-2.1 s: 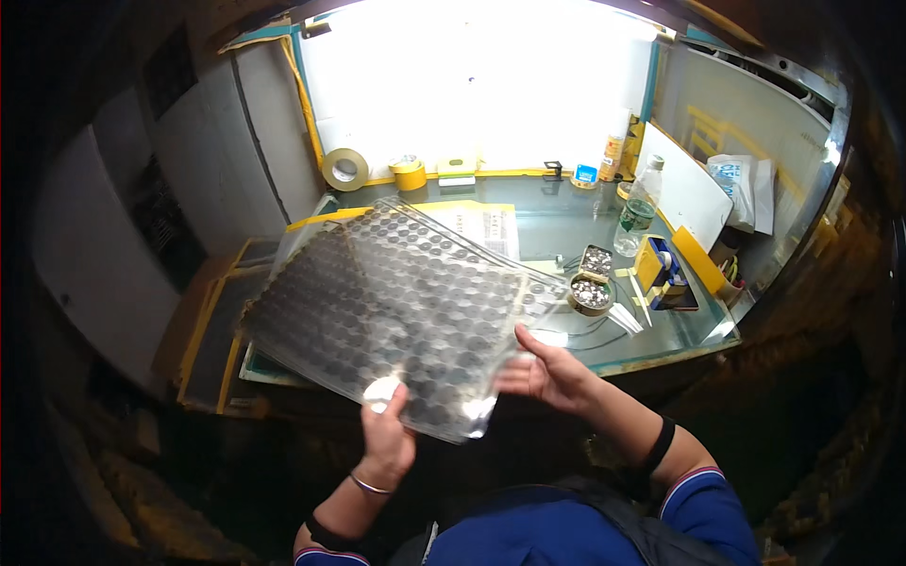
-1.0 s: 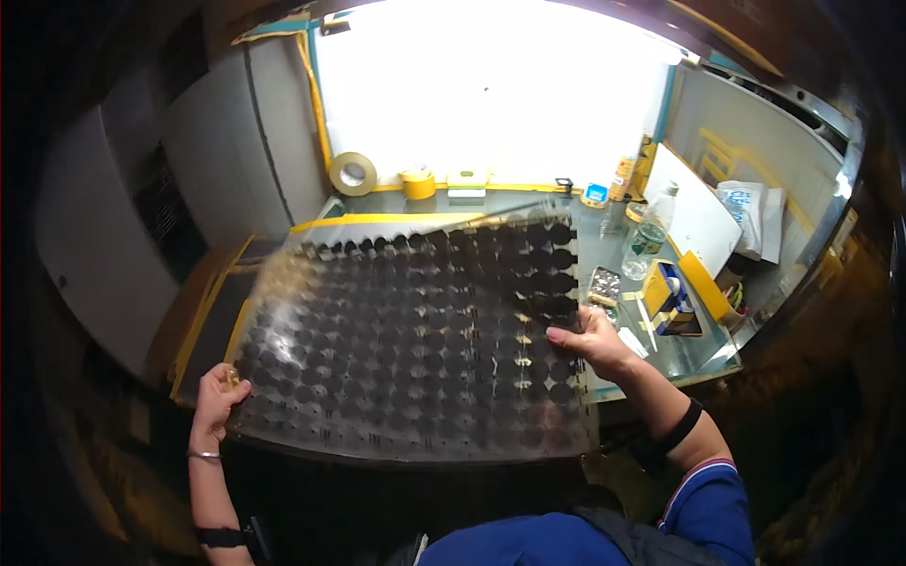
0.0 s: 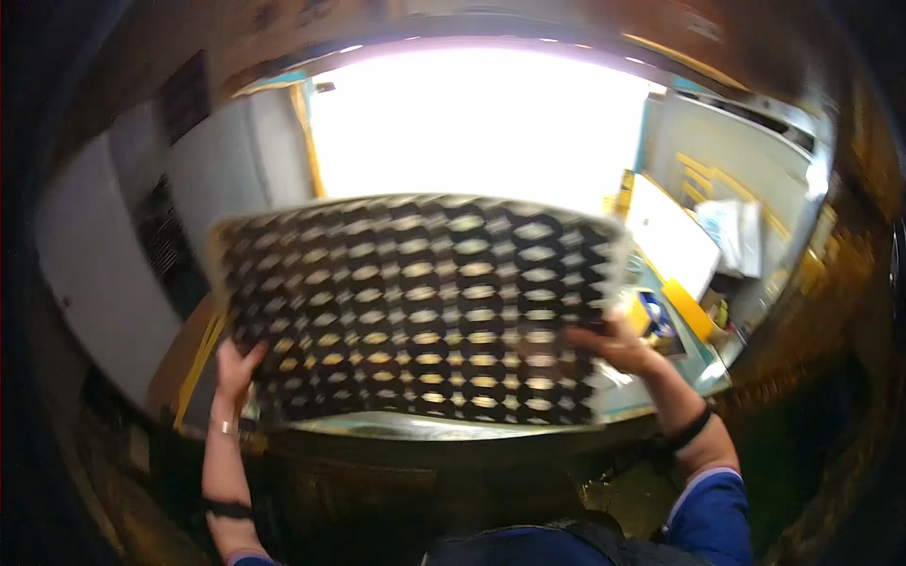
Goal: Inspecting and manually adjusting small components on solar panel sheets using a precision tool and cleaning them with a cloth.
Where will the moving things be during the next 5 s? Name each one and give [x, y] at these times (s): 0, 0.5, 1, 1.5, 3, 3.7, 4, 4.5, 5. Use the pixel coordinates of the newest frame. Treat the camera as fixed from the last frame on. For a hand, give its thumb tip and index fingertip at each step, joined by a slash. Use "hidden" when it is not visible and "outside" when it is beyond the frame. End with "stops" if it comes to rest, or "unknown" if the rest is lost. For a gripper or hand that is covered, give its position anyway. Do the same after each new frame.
clear film sheets with black circle pattern: [418, 311] [590, 321] [591, 325] [539, 426] [547, 431] [559, 409] [438, 360] [389, 360] [348, 375]
yellow-edged clear plastic sleeve: [374, 318] [344, 335] [370, 335] [362, 325] [363, 334] [414, 339] [477, 355] [405, 356] [346, 377]
left hand: [268, 344]/[261, 319] [440, 356]/[441, 329] [408, 410]/[417, 403] [372, 416]/[377, 392] [336, 406]/[333, 403] [404, 380]/[402, 386] [464, 407]/[456, 411] [406, 460]/[411, 450] [405, 441]/[429, 446]
right hand: [568, 340]/[560, 318] [718, 413]/[714, 396] [722, 429]/[707, 422] [704, 464]/[698, 449] [684, 468]/[680, 444] [612, 449]/[606, 439] [460, 392]/[455, 391] [406, 442]/[394, 467] [474, 392]/[481, 389]

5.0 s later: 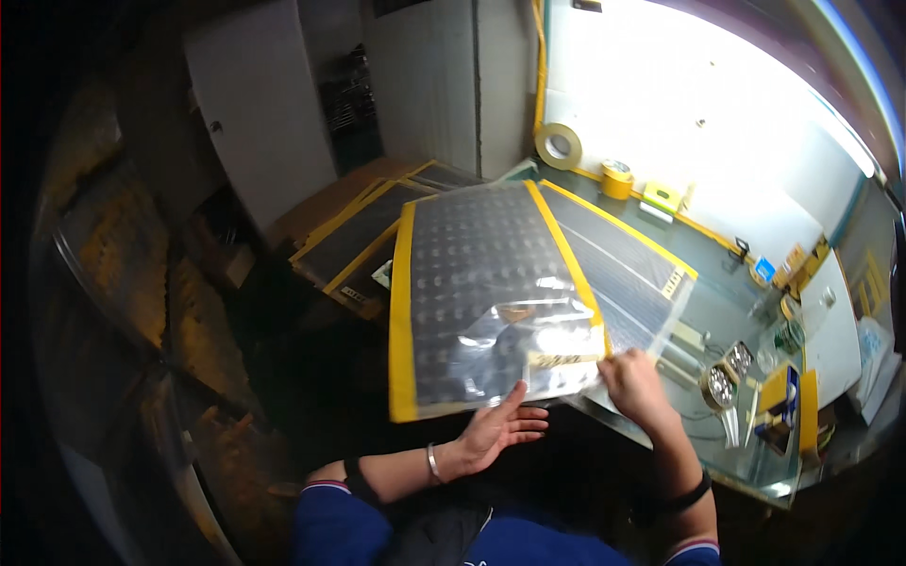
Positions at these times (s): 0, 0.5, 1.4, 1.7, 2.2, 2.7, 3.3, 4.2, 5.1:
clear film sheets with black circle pattern: [488, 294] [388, 236] hidden hidden hidden hidden hidden hidden hidden
yellow-edged clear plastic sleeve: [488, 297] [385, 236] [405, 245] stops
yellow-edged clear plastic sleeve: [623, 276] [623, 276] [623, 276] [581, 272] [610, 320] [612, 326] [606, 320] [547, 305] [594, 236]
dark film sheets with fine grid pattern: [619, 280] [619, 280] [619, 280] [619, 280] [610, 316] [611, 325] [607, 320] [663, 356] [716, 400]
left hand: [513, 386]/[528, 399] [310, 258]/[303, 249] [562, 335]/[566, 317] [642, 359]/[635, 327] [612, 368]/[598, 366] [605, 382]/[595, 382] [605, 373]/[596, 374] [423, 212]/[418, 231] [593, 233]/[597, 164]
right hand: [599, 370]/[605, 369] [602, 409]/[600, 394] [605, 405]/[604, 395] [611, 448]/[610, 435] [682, 417]/[665, 398] [653, 416]/[625, 411] [644, 392]/[623, 388] [744, 430]/[749, 410] [795, 485]/[804, 464]

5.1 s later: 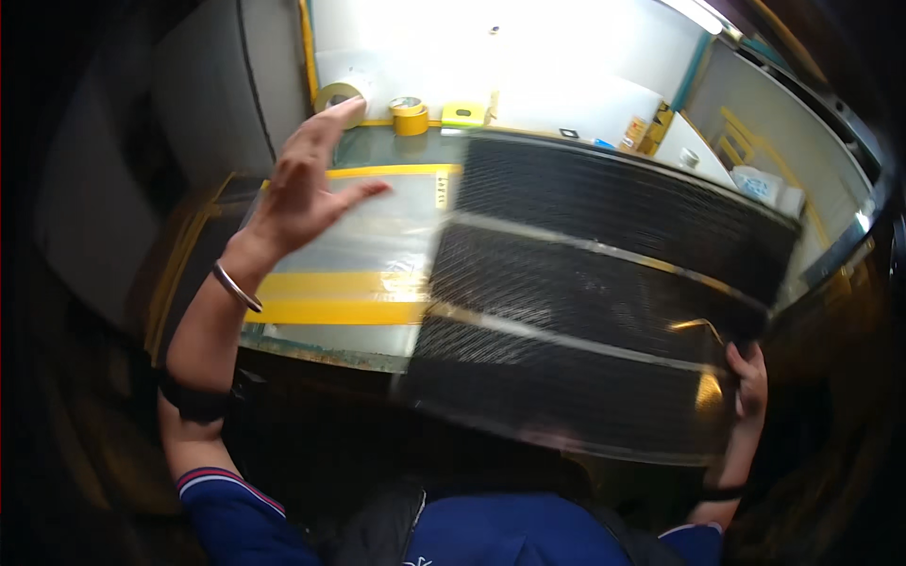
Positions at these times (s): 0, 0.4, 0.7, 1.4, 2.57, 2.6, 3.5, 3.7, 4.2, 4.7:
dark film sheets with fine grid pattern: [595, 297] [460, 288] [332, 211] [379, 275] [377, 278] [376, 278] [335, 220] [444, 193] [446, 258] [446, 258]
white-handled precision knife: [638, 295] [638, 295] [638, 295] [638, 295] [638, 295] [638, 295] [638, 295] [638, 295] [639, 313] [640, 337]
left hand: [371, 185]/[350, 109] [327, 230]/[332, 223] [226, 249]/[229, 249] [448, 382]/[441, 343] [433, 349]/[454, 328] [429, 347]/[452, 325] [293, 245]/[210, 175] [475, 396]/[478, 344] [469, 376]/[475, 336] [491, 397]/[498, 359]
right hand: [727, 348]/[727, 324] [616, 304]/[605, 250] [618, 303]/[629, 263] [502, 388]/[501, 348] [494, 389]/[490, 364] [490, 390]/[487, 365] [475, 290]/[463, 267] [520, 234]/[510, 233] [632, 282]/[634, 275] [641, 313]/[622, 300]

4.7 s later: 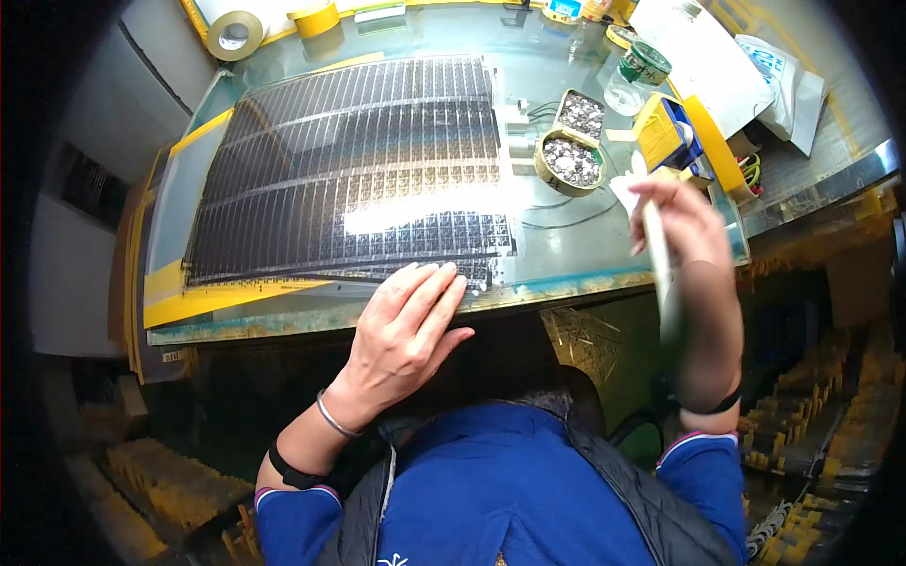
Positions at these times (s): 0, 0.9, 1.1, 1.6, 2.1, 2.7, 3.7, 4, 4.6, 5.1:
white-handled precision knife: [657, 248] [572, 328] [570, 325] [555, 347] [558, 299] [559, 300] [578, 312] [573, 318] [569, 320] [590, 305]
left hand: [460, 334]/[458, 285] [477, 319]/[474, 270] [477, 319]/[470, 272] [479, 317]/[473, 279] [483, 284]/[476, 274] [477, 246]/[481, 251] [501, 289]/[507, 269] [496, 292]/[506, 278] [501, 296]/[506, 286] [486, 283]/[498, 288]
right hand: [655, 210]/[627, 190] [525, 302]/[522, 287] [524, 300]/[522, 287] [515, 304]/[513, 295] [519, 262]/[521, 246] [513, 272]/[514, 258] [518, 285]/[543, 271] [516, 292]/[543, 282] [512, 299]/[541, 292] [526, 292]/[552, 279]

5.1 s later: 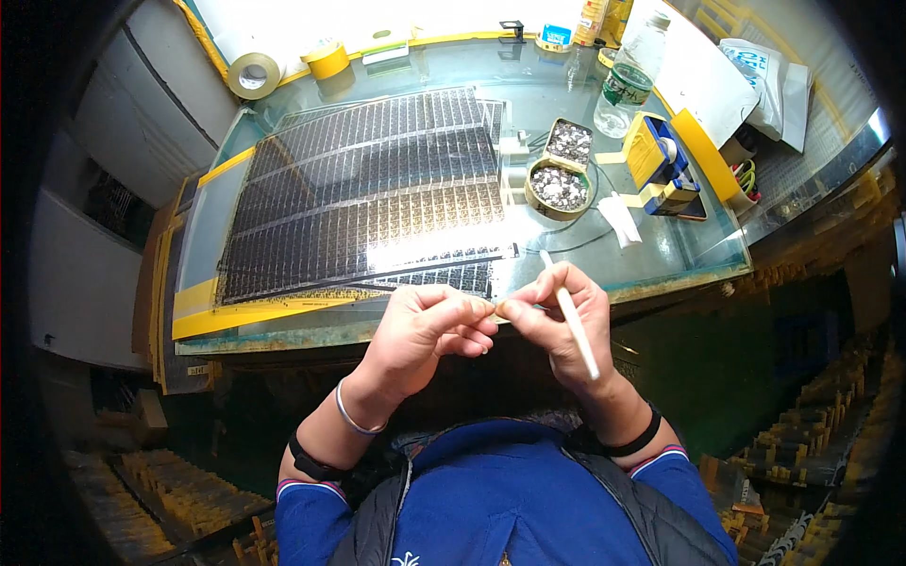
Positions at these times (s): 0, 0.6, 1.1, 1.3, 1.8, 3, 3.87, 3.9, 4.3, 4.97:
white-handled precision knife: [572, 318] [572, 323] [604, 323] [695, 330] [727, 322] [548, 348] [549, 343] [549, 342] [547, 348] [531, 321]
left hand: [475, 302]/[488, 307] [495, 313]/[505, 303] [477, 301]/[481, 310] [427, 312]/[422, 319] [413, 318]/[415, 325] [269, 413]/[263, 414] [459, 343]/[460, 306] [459, 343]/[460, 307] [466, 338]/[458, 312] [466, 306]/[455, 303]
right hand: [511, 309]/[536, 296] [516, 311]/[536, 300] [556, 305]/[577, 298] [681, 291]/[693, 300] [726, 296]/[730, 303] [512, 328]/[510, 314] [512, 327]/[508, 317] [512, 328]/[508, 318] [510, 331]/[506, 322] [504, 286]/[504, 271]

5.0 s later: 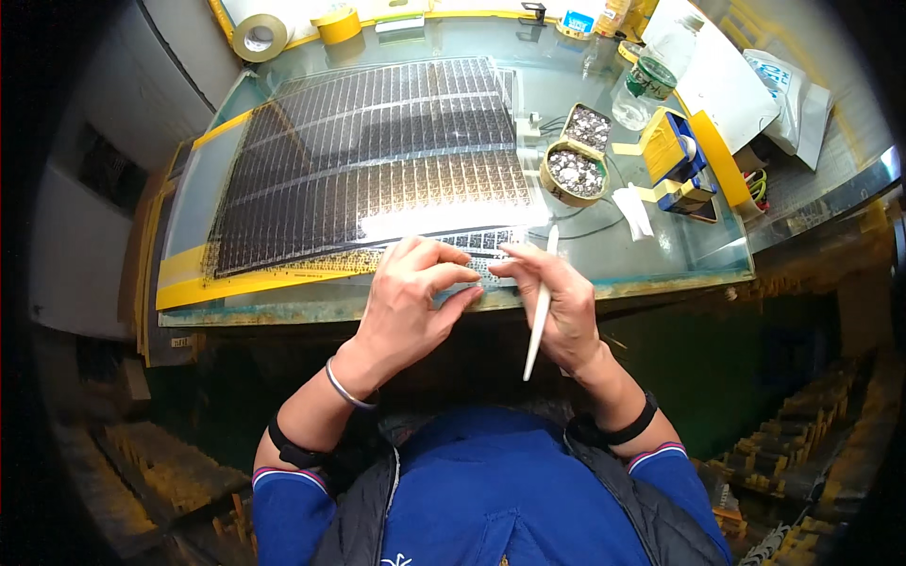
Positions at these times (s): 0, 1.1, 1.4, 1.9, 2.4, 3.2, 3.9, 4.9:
white-handled precision knife: [539, 308] [560, 316] [562, 320] [557, 330] [555, 327] [559, 331] [696, 323] [633, 218]
left hand: [472, 288]/[461, 285] [486, 281]/[489, 282] [483, 289]/[484, 274] [490, 298]/[493, 277] [490, 297]/[494, 282] [490, 297]/[498, 291] [465, 283]/[480, 287] [490, 377]/[500, 379]
right hand: [513, 270]/[515, 255] [508, 287]/[522, 271] [506, 288]/[531, 274] [503, 296]/[534, 289] [502, 303]/[534, 308] [501, 305]/[550, 320] [682, 278]/[697, 300] [623, 197]/[627, 169]

